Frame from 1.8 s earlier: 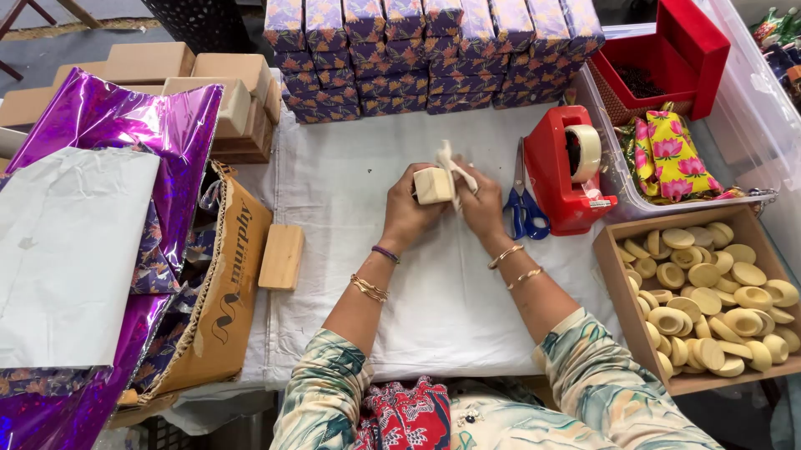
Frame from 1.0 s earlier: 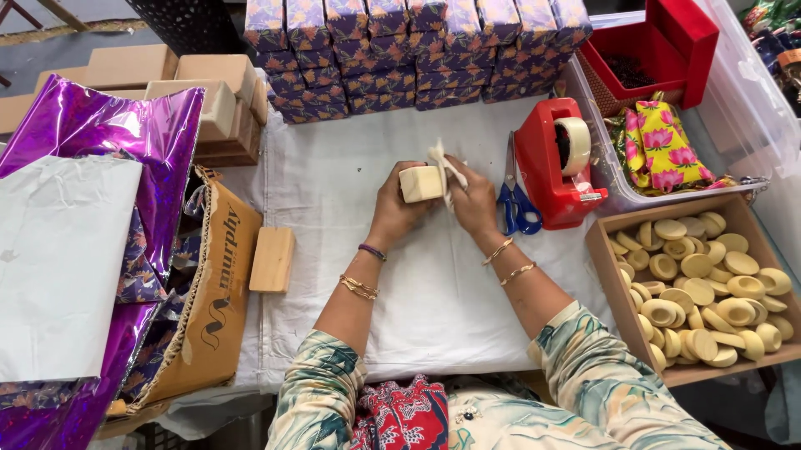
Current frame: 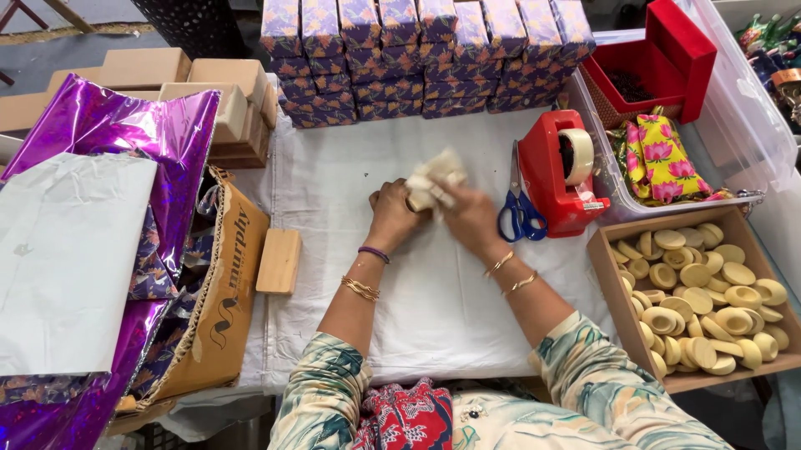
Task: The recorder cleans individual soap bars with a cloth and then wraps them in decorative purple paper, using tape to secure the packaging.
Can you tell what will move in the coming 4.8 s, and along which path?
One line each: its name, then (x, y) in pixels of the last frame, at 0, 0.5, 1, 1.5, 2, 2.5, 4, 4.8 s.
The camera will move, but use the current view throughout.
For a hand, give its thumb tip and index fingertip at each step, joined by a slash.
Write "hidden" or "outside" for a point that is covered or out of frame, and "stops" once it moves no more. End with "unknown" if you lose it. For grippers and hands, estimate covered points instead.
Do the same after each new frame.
pale wooden box with swivel lid: (424, 191) (429, 193) (426, 196) (440, 185) (425, 197) (434, 188) (434, 193) (412, 186)
cream wiping cloth: (438, 176) (459, 169) (448, 174) (426, 188) (437, 178) (463, 165) (454, 168) (421, 165)
left hand: (432, 211)/(421, 192) (437, 212)/(424, 197) (436, 212)/(424, 195) (431, 208)/(423, 197) (432, 213)/(421, 199) (437, 210)/(423, 176) (438, 216)/(411, 161) (400, 170)/(418, 160)
right hand: (439, 196)/(435, 171) (447, 183)/(450, 164) (440, 192)/(441, 174) (420, 213)/(414, 192) (430, 204)/(426, 183) (454, 181)/(451, 164) (456, 183)/(453, 165) (429, 208)/(413, 178)

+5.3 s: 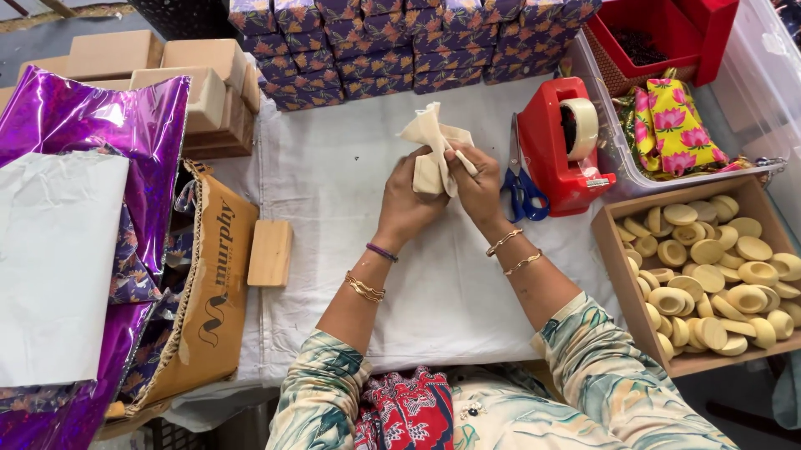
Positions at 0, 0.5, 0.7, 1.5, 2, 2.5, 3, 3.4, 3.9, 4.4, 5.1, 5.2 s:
pale wooden box with swivel lid: (428, 174) (410, 172) (407, 166) (427, 171) (446, 147) (442, 164) (444, 158) (434, 177) (435, 173) (425, 172) (414, 176) (410, 178)
cream wiping cloth: (437, 139) (428, 151) (428, 146) (403, 166) (417, 164) (467, 138) (422, 163) (435, 158) (446, 144) (442, 153) (424, 158) (419, 153)
left hand: (448, 188)/(430, 145) (427, 189)/(411, 155) (423, 180)/(412, 158) (424, 197)/(415, 173) (433, 191)/(422, 173) (434, 193)/(420, 170) (437, 188)/(424, 181) (442, 194)/(424, 191) (448, 182)/(432, 156) (444, 179)/(427, 157) (429, 186)/(419, 156) (430, 187)/(416, 157)
right hand: (449, 151)/(438, 143) (438, 167)/(434, 150) (437, 170)/(432, 152) (409, 185)/(417, 164) (420, 174)/(422, 163) (468, 147)/(470, 135) (435, 176)/(435, 159) (438, 176)/(436, 159) (451, 155)/(446, 145) (450, 159)/(443, 155) (432, 171)/(430, 154) (424, 177)/(419, 159)

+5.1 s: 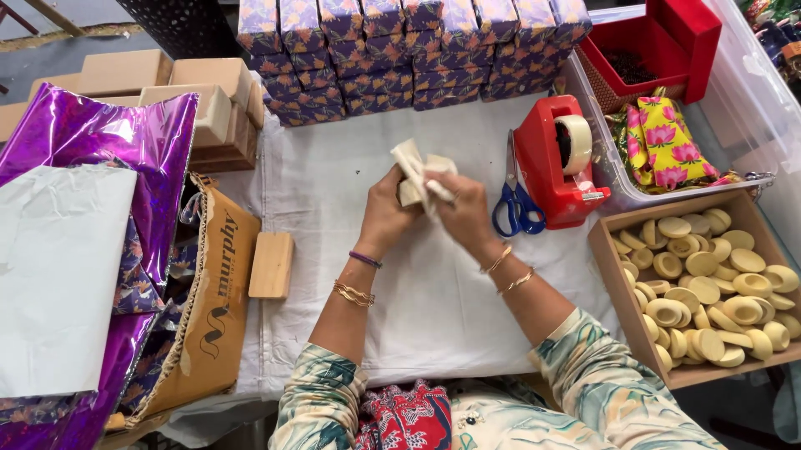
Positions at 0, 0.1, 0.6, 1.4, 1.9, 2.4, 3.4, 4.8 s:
cream wiping cloth: (423, 171) (418, 166) (432, 166) (447, 167) (412, 170) (425, 164) (404, 179) (440, 162)
left hand: (428, 198)/(419, 169) (429, 199)/(415, 170) (429, 200)/(418, 185) (426, 199)/(411, 170) (428, 193)/(416, 176) (431, 199)/(422, 184) stops
right hand: (431, 183)/(429, 168) (423, 189)/(419, 172) (438, 178)/(434, 162) (455, 170)/(450, 157) (432, 191)/(422, 171) (439, 192)/(428, 165) (424, 209)/(410, 189) (443, 179)/(437, 162)

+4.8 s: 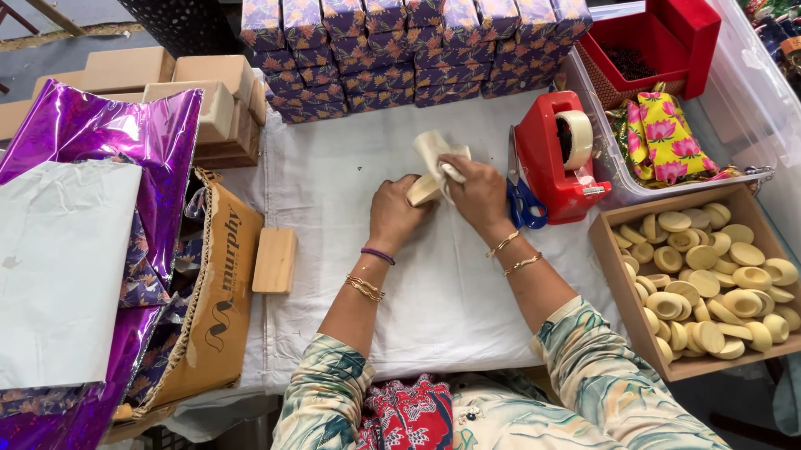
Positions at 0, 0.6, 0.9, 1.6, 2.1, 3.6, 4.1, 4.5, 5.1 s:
pale wooden box with swivel lid: (427, 188) (436, 180) (441, 176) (440, 178) (440, 180) (437, 166) (441, 169) (445, 171) (424, 183)
cream wiping cloth: (441, 157) (427, 166) (457, 148) (428, 163) (455, 146) (405, 178) (419, 166) (413, 165) (443, 155)
left hand: (435, 202)/(423, 186) (427, 203)/(418, 191) (448, 194)/(434, 177) (437, 194)/(429, 184) (442, 191)/(433, 171) (422, 186)/(415, 180) (438, 196)/(424, 177) (433, 196)/(418, 183) (442, 194)/(419, 174)
right hand: (444, 174)/(438, 157) (431, 191)/(422, 168) (468, 146)/(459, 147) (433, 186)/(432, 178) (457, 165)/(453, 160) (419, 198)/(405, 178) (427, 182)/(426, 165) (424, 187)/(419, 166) (445, 183)/(439, 153)

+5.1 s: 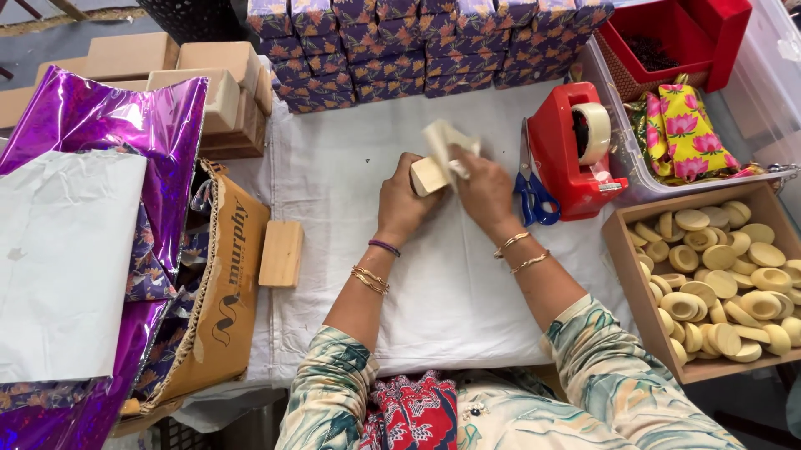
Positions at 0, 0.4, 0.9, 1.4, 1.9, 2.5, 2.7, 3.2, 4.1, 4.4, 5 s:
pale wooden box with swivel lid: (429, 175) (428, 181) (439, 179) (443, 177) (437, 179) (431, 170) (426, 181) (437, 176) (429, 178) (445, 171) (454, 187)
cream wiping cloth: (449, 146) (435, 153) (456, 146) (465, 144) (455, 146) (459, 143) (441, 161) (469, 144) (441, 158) (476, 144) (477, 134)
left hand: (447, 186)/(424, 165) (446, 193)/(424, 167) (452, 187)/(432, 165) (449, 193)/(434, 164) (446, 193)/(433, 164) (430, 186)/(418, 157) (432, 196)/(424, 179) (443, 195)/(429, 175) (435, 191)/(427, 172) (439, 198)/(430, 165) (440, 170)/(457, 180)
right hand: (451, 175)/(445, 144) (433, 174)/(432, 151) (446, 166)/(446, 150) (459, 154)/(462, 144) (453, 164)/(454, 144) (449, 163)/(453, 146) (432, 183)/(428, 162) (450, 162)/(452, 148) (435, 178)/(433, 161) (469, 144)/(470, 137) (458, 157)/(463, 160)

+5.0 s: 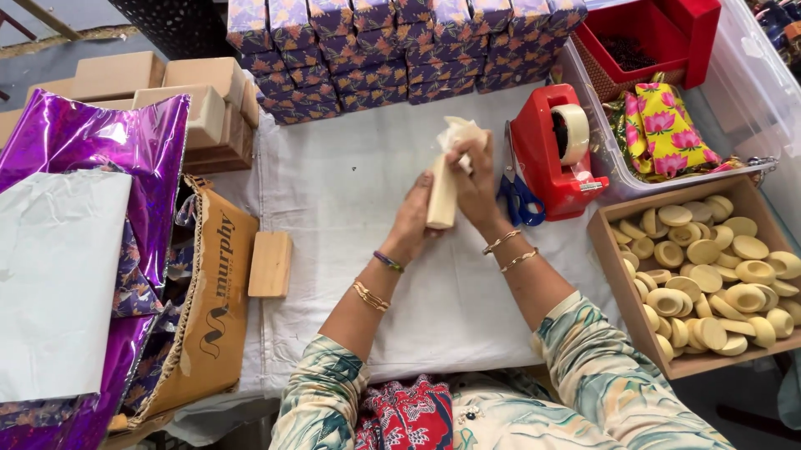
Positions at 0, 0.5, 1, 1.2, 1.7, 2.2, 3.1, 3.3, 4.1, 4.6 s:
pale wooden box with swivel lid: (443, 190) (418, 178) (327, 154) (343, 157) (401, 177) (396, 174) (398, 177) (411, 193) (425, 182) (427, 180)
cream wiping cloth: (462, 138) (452, 152) (433, 199) (426, 232) (421, 186) (450, 116) (496, 211) (519, 226) stops
left hand: (428, 174)/(446, 183) (413, 167)/(421, 151) (299, 157)/(321, 135) (319, 158)/(339, 142) (390, 157)/(412, 151) (381, 152)/(407, 160) (389, 154)/(400, 153) (409, 178)/(408, 174) (394, 172)/(372, 148) (383, 180)/(371, 161)
right hand: (445, 160)/(450, 163) (453, 150)/(452, 141) (418, 204)/(417, 201) (417, 236)/(412, 230) (416, 209)/(404, 196) (445, 157)/(445, 137) (476, 203)/(483, 193) (492, 215)/(475, 150) (461, 190)/(476, 139) (635, 237)/(654, 220)

